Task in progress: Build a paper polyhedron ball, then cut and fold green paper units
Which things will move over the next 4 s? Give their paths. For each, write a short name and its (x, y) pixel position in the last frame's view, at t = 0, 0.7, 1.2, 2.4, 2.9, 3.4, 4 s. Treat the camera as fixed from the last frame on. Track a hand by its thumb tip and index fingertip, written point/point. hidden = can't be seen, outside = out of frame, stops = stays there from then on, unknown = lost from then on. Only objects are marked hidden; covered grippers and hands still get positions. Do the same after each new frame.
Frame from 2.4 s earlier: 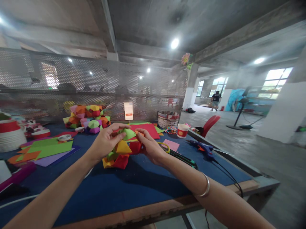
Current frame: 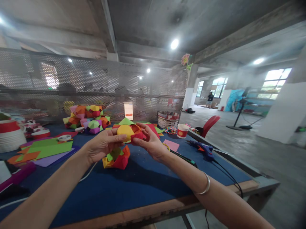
multicolored origami half-ball: (130, 131) (130, 132) (128, 131) (128, 133) (129, 132) (129, 134) (133, 137)
left hand: (130, 137)/(131, 135) (126, 134)/(126, 132) (127, 136)/(127, 131) (128, 140)/(128, 133) (132, 138)/(130, 134) (126, 125)/(127, 132) (131, 131)/(130, 124)
right hand: (133, 139)/(136, 124) (131, 140)/(135, 126) (130, 141)/(132, 127) (130, 142)/(132, 128) (131, 140)/(135, 127) (129, 145)/(133, 126) (128, 145)/(138, 123)

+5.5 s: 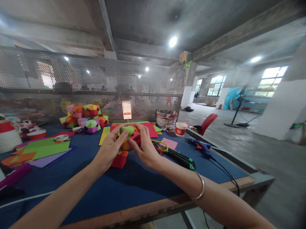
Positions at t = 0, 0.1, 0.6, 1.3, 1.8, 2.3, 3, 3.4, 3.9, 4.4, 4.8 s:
left hand: (131, 131)/(130, 124) (132, 132)/(130, 125) (131, 132)/(129, 127) (132, 132)/(129, 126) (131, 129)/(128, 126) (133, 131)/(129, 131) unknown
right hand: (129, 139)/(133, 124) (129, 140)/(132, 124) (128, 140)/(131, 127) (127, 142)/(131, 125) (136, 133)/(135, 120) (136, 133)/(134, 124) (136, 133)/(137, 125) (138, 132)/(138, 122) (138, 131)/(138, 124) (124, 143)/(138, 120) (123, 145)/(136, 122)

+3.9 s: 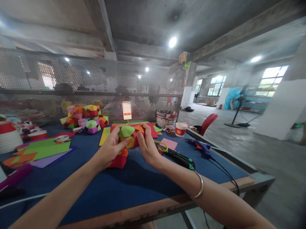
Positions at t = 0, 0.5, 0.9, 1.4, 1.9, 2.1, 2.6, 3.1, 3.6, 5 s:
multicolored origami half-ball: (131, 136) (129, 133) (130, 134) (130, 134) (130, 134) (131, 134) (132, 132) (137, 133) (133, 133) (123, 143)
left hand: (134, 137)/(131, 129) (131, 133)/(128, 130) (123, 131)/(126, 130) (127, 130)/(126, 129) (127, 130)/(129, 128) (127, 129)/(128, 127) (129, 140)/(136, 131) (134, 147)/(133, 123) (138, 141)/(135, 128) (120, 133)/(125, 127)
right hand: (138, 132)/(137, 124) (124, 144)/(138, 120) (123, 146)/(136, 122) (124, 144)/(135, 123) (124, 144)/(135, 124) (124, 144)/(135, 123) (146, 121)/(133, 130) (144, 121)/(136, 127) (144, 124)/(136, 126) (124, 138)/(123, 136)

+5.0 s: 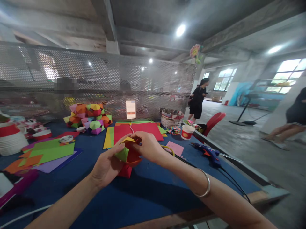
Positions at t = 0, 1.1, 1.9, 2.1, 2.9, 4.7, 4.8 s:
multicolored origami half-ball: (129, 151) (101, 137) (100, 145) (104, 148) (111, 149) (113, 151) (114, 151)
multicolored origami half-ball: (125, 171) (125, 171) (122, 160) (134, 147) (132, 147) hidden (129, 154)
left hand: (126, 143)/(130, 133) (97, 126)/(100, 125) (97, 135)/(102, 135) (101, 137)/(107, 136) (116, 144)/(115, 134) (117, 143)/(117, 136) (118, 144)/(118, 136)
right hand: (130, 145)/(129, 143) (128, 188)/(128, 148) (122, 168)/(129, 139) (139, 135)/(134, 137) (131, 158)/(137, 132) unknown

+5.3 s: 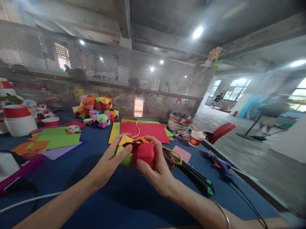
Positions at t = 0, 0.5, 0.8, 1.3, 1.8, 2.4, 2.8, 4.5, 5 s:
multicolored origami half-ball: (124, 149) (125, 149) (125, 149) (126, 150) (128, 155) (130, 147) (131, 147) (132, 154) (129, 155)
left hand: (131, 143)/(130, 134) (131, 143)/(129, 134) (131, 144)/(129, 132) (130, 143)/(129, 131) (133, 140)/(135, 136) (132, 141)/(135, 139) (133, 147)/(130, 131) (135, 150)/(139, 139) (134, 145)/(137, 138)
right hand: (138, 161)/(144, 140) (136, 164)/(143, 139) (135, 165)/(142, 139) (135, 164)/(142, 137) (140, 151)/(142, 136) (143, 145)/(148, 135) (144, 145)/(147, 136) unknown

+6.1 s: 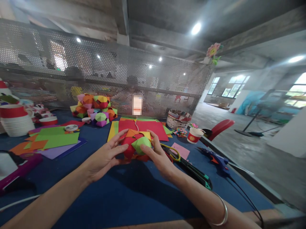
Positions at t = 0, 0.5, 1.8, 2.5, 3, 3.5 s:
right hand: (141, 144)/(146, 130) (144, 142)/(150, 129) (140, 143)/(152, 131) (141, 143)/(149, 130) (140, 147)/(152, 126) (136, 158)/(151, 128)

